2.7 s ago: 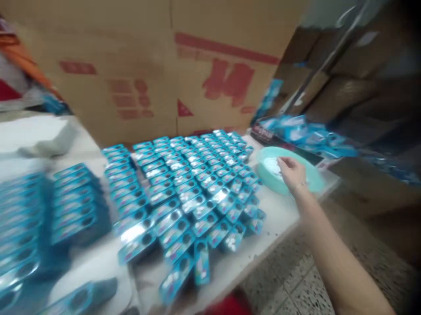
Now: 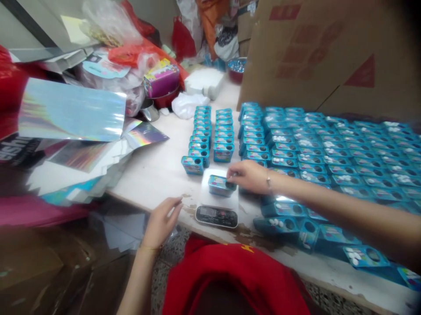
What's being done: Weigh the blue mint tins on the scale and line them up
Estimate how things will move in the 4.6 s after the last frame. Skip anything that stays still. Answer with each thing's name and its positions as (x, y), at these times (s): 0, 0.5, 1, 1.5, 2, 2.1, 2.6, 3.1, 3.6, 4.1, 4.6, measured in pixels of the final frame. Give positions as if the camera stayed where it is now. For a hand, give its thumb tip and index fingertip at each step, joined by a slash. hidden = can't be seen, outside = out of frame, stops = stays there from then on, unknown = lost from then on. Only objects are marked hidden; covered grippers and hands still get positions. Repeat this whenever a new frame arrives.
blue mint tin: (222, 185) (222, 185) (222, 185) (222, 185) (222, 185) (222, 185) (222, 185) (222, 185) (223, 185) (220, 154) (220, 146)
handful of white mints: hidden (254, 183) (237, 177) (230, 176) (230, 183) (229, 181) (254, 176) (247, 179) hidden hidden hidden
left hand: (182, 207)/(184, 202) (186, 203)/(189, 199) (188, 203)/(191, 199) (188, 203)/(192, 198) (189, 203)/(192, 199) (189, 203)/(192, 199) (190, 202)/(192, 198) (205, 197)/(206, 181) (227, 192)/(232, 173) (222, 161)/(230, 146) (217, 152)/(233, 132)
right hand: (230, 180)/(229, 183) (251, 180)/(248, 180) (232, 182)/(232, 184) (228, 180)/(223, 181) (230, 180)/(224, 181) (232, 178)/(226, 177) (248, 177)/(245, 174) (242, 174)/(243, 179) (268, 181)/(264, 190) (298, 190)/(283, 190) (303, 187)/(290, 189)

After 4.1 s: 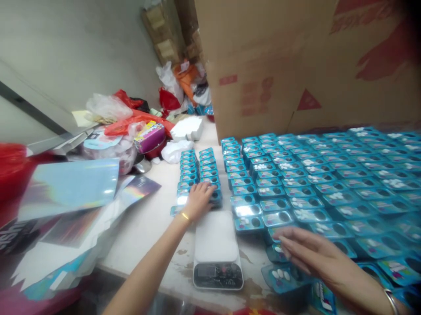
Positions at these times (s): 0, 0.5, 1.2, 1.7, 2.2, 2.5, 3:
blue mint tin: (210, 196) (210, 186) stops
blue mint tin: (284, 278) (284, 278) (291, 272) (213, 233) stops
handful of white mints: hidden hidden hidden hidden (272, 314) (252, 263) hidden
left hand: (212, 205)/(216, 188) (209, 193)/(218, 172) (302, 303)/(285, 268) (213, 243)/(210, 226) (182, 246)/(181, 234) (178, 252)/(179, 243) (195, 251)/(195, 238)
right hand: (281, 240)/(272, 237) (287, 234)/(280, 234) (383, 281)/(369, 263) outside/(301, 307) (268, 311)/(261, 308) (241, 270)/(244, 268) (220, 233)/(217, 231)

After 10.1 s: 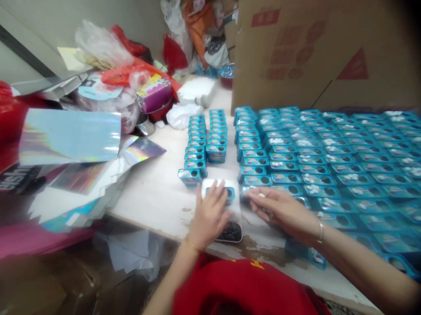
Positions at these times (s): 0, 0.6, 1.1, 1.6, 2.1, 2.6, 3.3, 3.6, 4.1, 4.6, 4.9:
blue mint tin: (221, 194) (222, 188) (219, 155) (217, 159) stops
blue mint tin: (253, 193) (253, 193) (253, 193) (264, 196) (226, 195) (228, 199) stops
handful of white mints: (259, 198) (285, 215) (345, 237) (360, 253) (336, 262) (317, 252) hidden hidden hidden hidden (246, 192)
left hand: (231, 210)/(232, 191) (226, 192)/(229, 179) (234, 163)/(236, 152) (264, 201)/(264, 203) (223, 196)/(220, 187) (203, 210)/(208, 206) (206, 212)/(207, 199) (232, 211)/(231, 195) (219, 208)/(219, 197) (196, 211)/(194, 201) (193, 223)/(191, 215)
right hand: (249, 194)/(248, 200) (273, 207)/(263, 214) (331, 216)/(315, 212) (346, 228)/(329, 223) (322, 235)/(305, 229) (311, 230)/(295, 225) (274, 212)/(267, 212) (241, 192)/(242, 198) (236, 196)/(229, 191) (247, 191)/(245, 190) (239, 193)/(241, 196)

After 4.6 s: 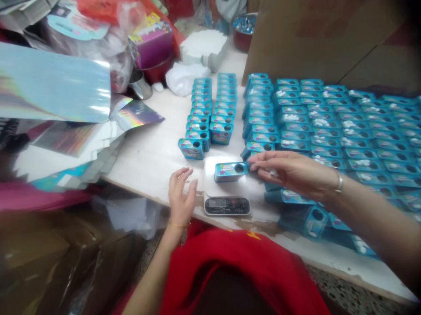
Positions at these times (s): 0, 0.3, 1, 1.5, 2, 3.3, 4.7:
blue mint tin: (231, 171) (231, 171) (231, 171) (231, 171) (231, 171) (223, 135) (221, 140)
handful of white mints: hidden (254, 165) (258, 192) (262, 211) (259, 228) (273, 229) hidden
left hand: (195, 182)/(194, 173) (190, 195)/(188, 187) (192, 194)/(189, 187) (194, 194)/(189, 187) (194, 194)/(190, 184) (228, 142)/(232, 129) (198, 179)/(202, 176)
right hand: (255, 164)/(252, 164) (246, 165)/(247, 169) (242, 160)/(235, 160) (260, 200)/(255, 196) (253, 226)/(248, 223) (267, 228)/(256, 227) (255, 214)/(249, 207)

